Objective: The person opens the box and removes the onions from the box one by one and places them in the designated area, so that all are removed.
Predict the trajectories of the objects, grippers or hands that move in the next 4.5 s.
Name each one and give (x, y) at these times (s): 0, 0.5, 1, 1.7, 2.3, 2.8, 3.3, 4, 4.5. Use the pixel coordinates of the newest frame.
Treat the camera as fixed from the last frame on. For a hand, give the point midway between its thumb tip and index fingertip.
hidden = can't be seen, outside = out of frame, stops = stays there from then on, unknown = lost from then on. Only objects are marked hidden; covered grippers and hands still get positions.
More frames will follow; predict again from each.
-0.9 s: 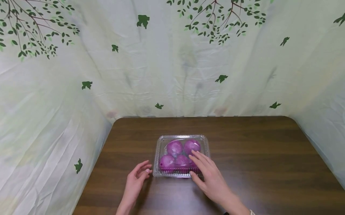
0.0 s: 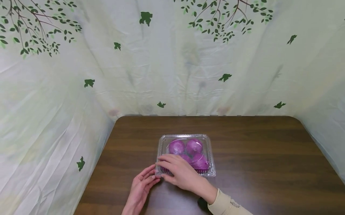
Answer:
right hand: (153, 169) (151, 172) (152, 173) (151, 175) (151, 174) (153, 167) (169, 165) (187, 163) (194, 164)

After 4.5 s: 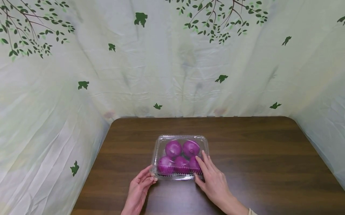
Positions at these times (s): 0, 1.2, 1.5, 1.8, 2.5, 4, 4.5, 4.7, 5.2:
clear plastic box lid: (181, 155) (182, 155) (182, 155) (182, 154) (181, 149) (182, 127) stops
left hand: (148, 170) (161, 164) (161, 164) (161, 162) (161, 160) unknown
right hand: (191, 166) (191, 166) (191, 166) (194, 165) (196, 156) (194, 152) (191, 165) stops

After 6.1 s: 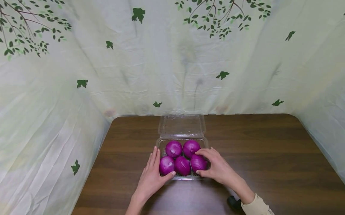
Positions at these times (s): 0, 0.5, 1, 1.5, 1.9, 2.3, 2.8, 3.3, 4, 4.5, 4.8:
purple onion: (199, 163) (198, 157) (203, 154) (213, 152) (224, 150) (227, 148) (227, 145) stops
right hand: (191, 163) (191, 157) (197, 153) (207, 152) (218, 148) (220, 146) (218, 144) (216, 141) (218, 141) (210, 143) (204, 147)

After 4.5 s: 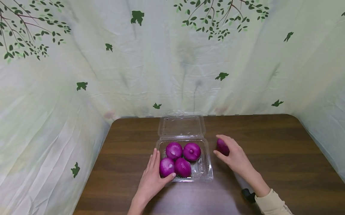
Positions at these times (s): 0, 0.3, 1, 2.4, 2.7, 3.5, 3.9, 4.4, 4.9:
purple onion: (192, 152) (192, 152) (192, 152) (191, 155) (190, 153) (189, 151) (194, 151) (204, 150) (216, 150)
right hand: (210, 144) (204, 148) (189, 151) (184, 156) (184, 154) (184, 150) (188, 151) (199, 149) (211, 149)

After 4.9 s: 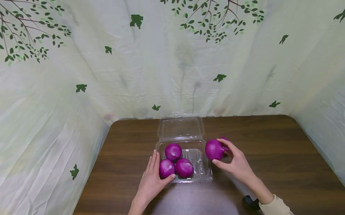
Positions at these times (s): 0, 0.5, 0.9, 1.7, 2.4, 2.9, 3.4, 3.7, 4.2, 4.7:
purple onion: (215, 150) (231, 146) (243, 144) stops
right hand: (210, 150) (227, 146) (237, 143) (238, 145) (238, 143) (238, 144) (220, 152) (210, 156) (195, 161) (183, 162)

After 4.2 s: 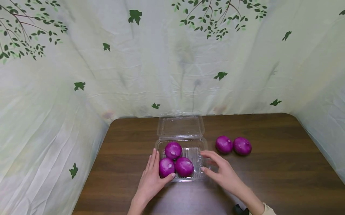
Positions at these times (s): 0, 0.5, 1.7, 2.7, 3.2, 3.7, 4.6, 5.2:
purple onion: (184, 167) (184, 167) (184, 166) (183, 164) (183, 160) (190, 158) (217, 154) (236, 153)
right hand: (195, 161) (183, 161) (176, 163) (175, 162) (177, 158) (185, 155) (212, 153) (230, 153)

